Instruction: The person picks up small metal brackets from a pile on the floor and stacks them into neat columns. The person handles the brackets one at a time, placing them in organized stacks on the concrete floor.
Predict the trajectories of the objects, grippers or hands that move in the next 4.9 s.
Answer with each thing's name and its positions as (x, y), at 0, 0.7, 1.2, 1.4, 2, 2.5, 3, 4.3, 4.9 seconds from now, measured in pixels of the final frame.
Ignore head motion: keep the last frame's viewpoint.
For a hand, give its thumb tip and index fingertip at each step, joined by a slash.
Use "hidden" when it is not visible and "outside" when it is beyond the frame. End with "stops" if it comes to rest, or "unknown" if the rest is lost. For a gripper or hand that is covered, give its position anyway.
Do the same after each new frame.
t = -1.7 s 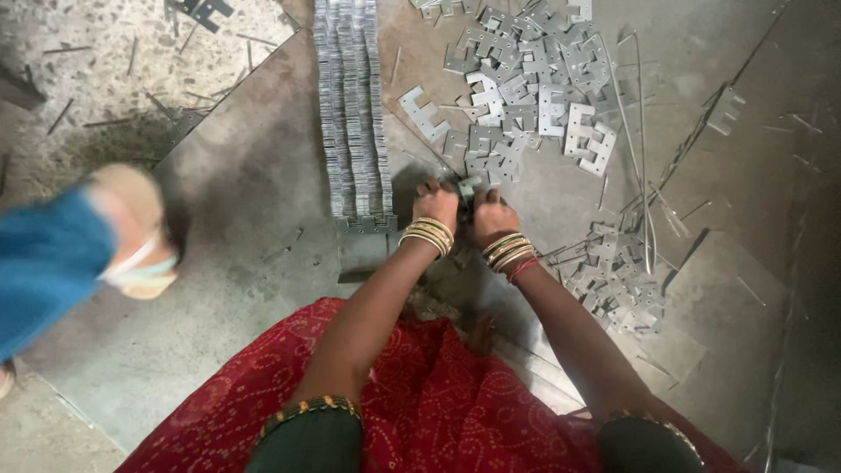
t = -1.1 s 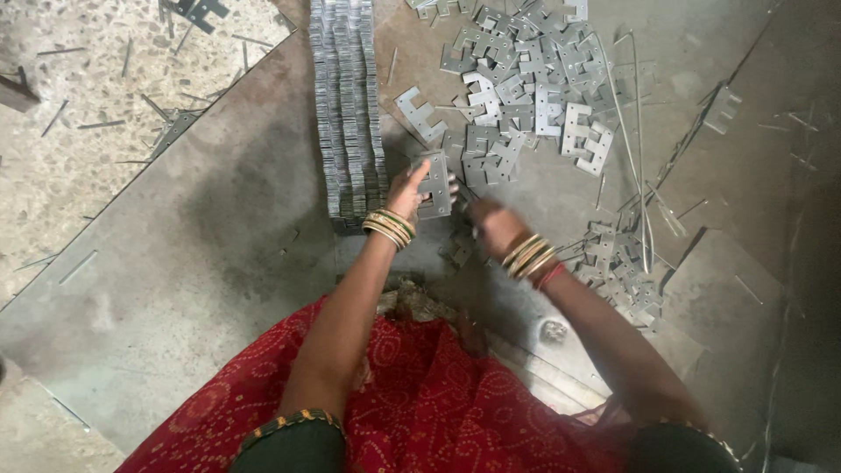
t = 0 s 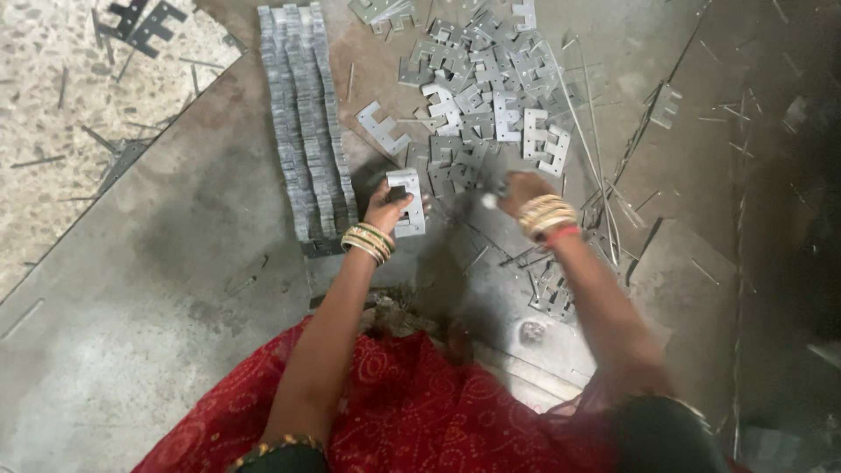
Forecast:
E-shaped metal bracket: (535, 134) (535, 134) (535, 134) (535, 134) (535, 134) (535, 134) (535, 134) (449, 187) hidden
left hand: (414, 194)/(412, 175) (385, 169)/(416, 183) (374, 163)/(412, 172) (375, 163)/(411, 173) (371, 160)/(407, 165) (377, 163)/(407, 167) (374, 159)/(409, 172) (388, 162)/(418, 172) (367, 159)/(414, 170)
right hand: (490, 199)/(506, 188) (460, 190)/(451, 163) (465, 197)/(459, 165) (466, 197)/(458, 176) (467, 181)/(466, 154) (446, 170)/(441, 144) (450, 177)/(451, 159) (467, 179)/(470, 169) (448, 182)/(453, 154)

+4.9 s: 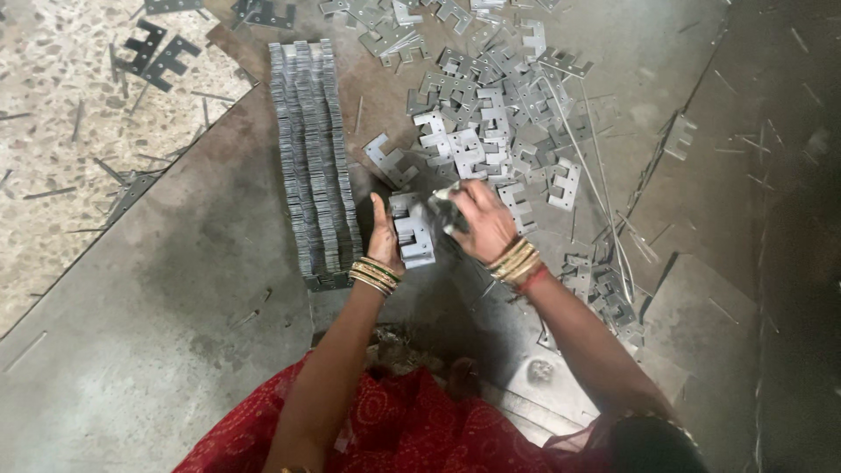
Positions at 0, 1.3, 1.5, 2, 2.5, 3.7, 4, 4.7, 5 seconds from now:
handheld stack of metal brackets: (413, 230) (419, 232) (419, 231) (421, 227) (420, 221) (414, 223) (416, 225) (393, 221) (397, 219)
left hand: (372, 193)/(420, 204) (381, 197)/(427, 206) (372, 200)/(428, 206) (387, 192)/(431, 202) (391, 185)/(428, 201) (378, 188)/(418, 197) (401, 193)/(414, 198) (359, 188)/(393, 191) (355, 189)/(395, 188)
right hand: (455, 218)/(460, 190) (476, 249)/(475, 226) (478, 190)/(487, 165) (494, 193)/(505, 182) (458, 191)/(469, 190) (470, 179)/(482, 153) (486, 188)/(493, 169) (438, 183)/(422, 157) (429, 186)/(430, 168)

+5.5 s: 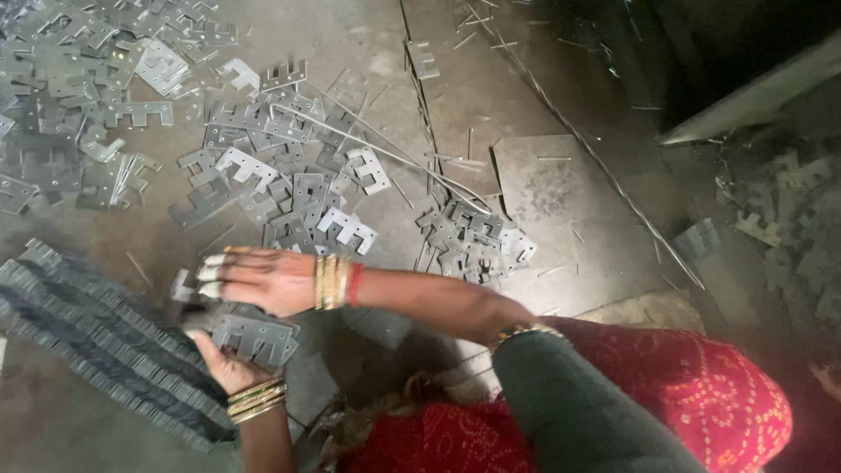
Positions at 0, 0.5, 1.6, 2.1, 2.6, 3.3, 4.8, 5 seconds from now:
handheld stack of metal brackets: (252, 336) (284, 325) (286, 321) (297, 320) (289, 309) stops
left hand: (182, 334)/(229, 295) (220, 317)/(276, 293) (280, 307)/(283, 301) (269, 300)/(283, 295) (237, 312)/(267, 289) (224, 320)/(264, 290) (240, 311)/(271, 292) (248, 311)/(270, 295)
right hand: (257, 286)/(230, 276) (339, 239)/(346, 204) (312, 248)/(329, 210) (342, 243)/(349, 226) (319, 262)/(316, 242) (326, 254)/(323, 235) (307, 256)/(282, 242) (299, 254)/(294, 229)

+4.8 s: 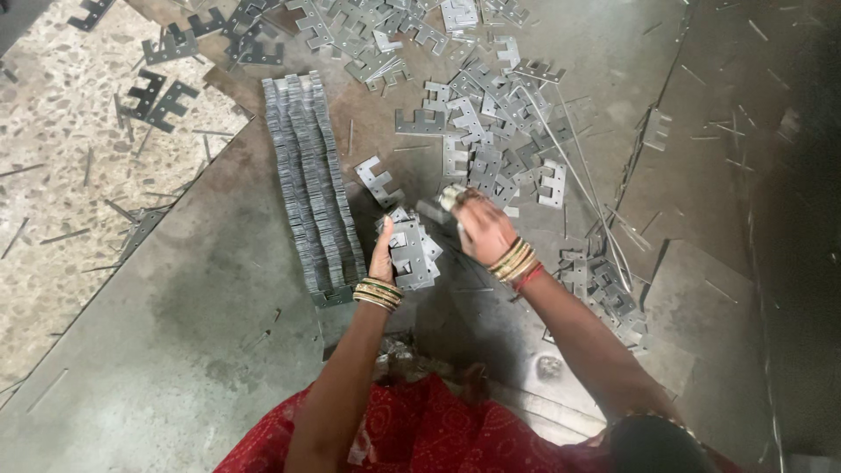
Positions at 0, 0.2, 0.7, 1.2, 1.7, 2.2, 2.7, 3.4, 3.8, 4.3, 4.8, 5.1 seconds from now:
left hand: (385, 218)/(411, 222) (388, 223)/(407, 224) (390, 219)/(408, 221) (417, 232)/(427, 230) (391, 223)/(410, 223) (399, 224)/(418, 224) (376, 217)/(408, 219) (393, 221)/(411, 224) (396, 222)/(416, 224) (410, 225)/(421, 228) (390, 217)/(416, 219) (390, 217)/(416, 220)
right hand: (463, 215)/(455, 192) (451, 211)/(461, 189) (484, 257)/(468, 237) (474, 183)/(502, 165) (472, 211)/(470, 195) (472, 231)/(459, 202) (457, 235)/(462, 209) (491, 222)/(513, 201) (468, 238)/(468, 213) (494, 230)/(497, 210) (461, 204)/(486, 184) (486, 208)/(486, 191)

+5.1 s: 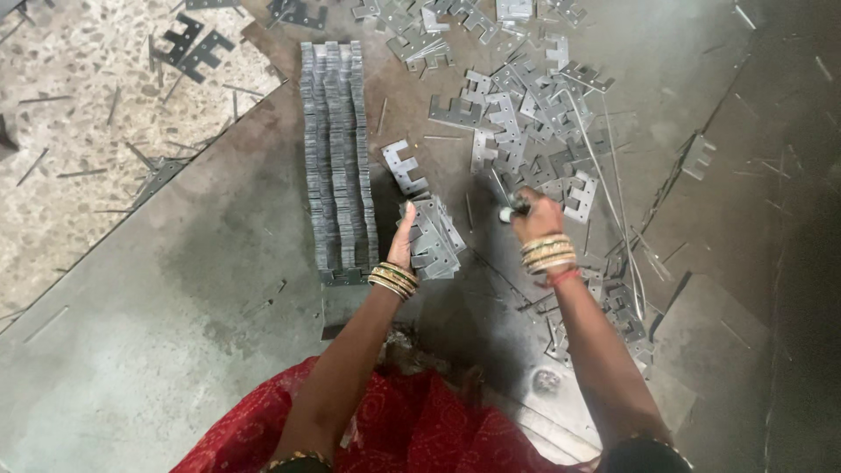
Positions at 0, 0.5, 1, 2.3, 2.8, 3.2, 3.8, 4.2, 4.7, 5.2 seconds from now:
handheld stack of metal brackets: (434, 238) (425, 237) (424, 235) (377, 299) (345, 299) (339, 300) (342, 296) (338, 304) (345, 298) (342, 310)
left hand: (409, 205)/(435, 212) (417, 202)/(438, 212) (428, 197)/(444, 207) (386, 294)/(394, 282) (352, 313)/(304, 257) (347, 309)/(307, 260) (336, 306)/(319, 266) (349, 320)/(309, 273) (327, 287)/(307, 263) (318, 276)/(310, 260)
right hand: (507, 211)/(511, 194) (453, 256)/(464, 237) (459, 260)/(459, 245) (400, 309)/(398, 272) (382, 308)/(400, 252) (381, 309)/(393, 247) (376, 306)/(397, 257) (371, 307)/(386, 263) (388, 312)/(398, 270) (384, 313)/(393, 273)

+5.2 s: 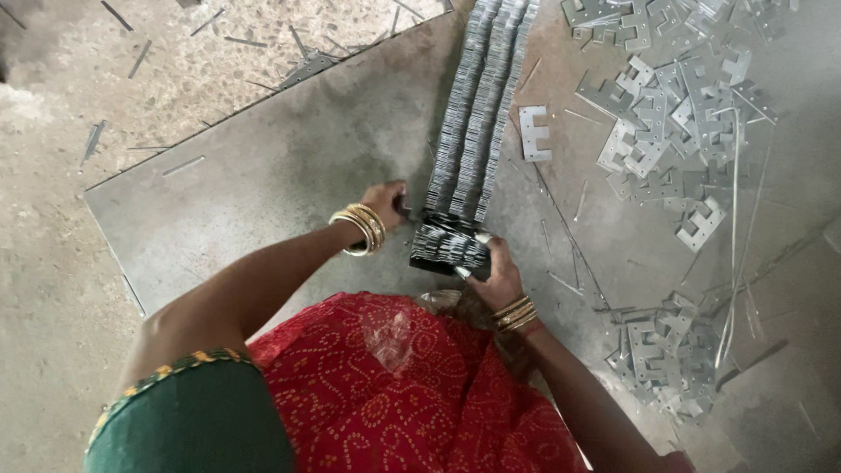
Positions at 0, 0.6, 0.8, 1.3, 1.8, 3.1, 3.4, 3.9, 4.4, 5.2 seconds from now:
handheld stack of metal brackets: (451, 246) (453, 237) (453, 239) (452, 236) (450, 241) (460, 217) stops
long hooked metal rod: (735, 218) (735, 218) (735, 218) (735, 218) (735, 218) (740, 211) (748, 216) (724, 189) (748, 297) (707, 142)
E-shaped metal bracket: (535, 133) (535, 133) (535, 133) (535, 133) (535, 133) (535, 133) (535, 133) (559, 147) (563, 201) (564, 202)
left hand: (406, 214)/(404, 196) (389, 183)/(375, 176) (398, 197)/(380, 191) (421, 250)/(409, 187) (428, 261)/(416, 191) (439, 241)/(451, 186) (510, 235)/(522, 185) (561, 211)/(548, 140) (548, 258)/(555, 192) (551, 233)/(568, 182)
right hand: (460, 268)/(482, 234) (454, 255)/(490, 221) (457, 261)/(492, 220) (457, 264)/(493, 216) (462, 264)/(486, 217) (717, 282)/(739, 274) (723, 290)/(739, 291) (673, 222)/(684, 217) (755, 325)/(765, 309) (680, 232)/(697, 214)

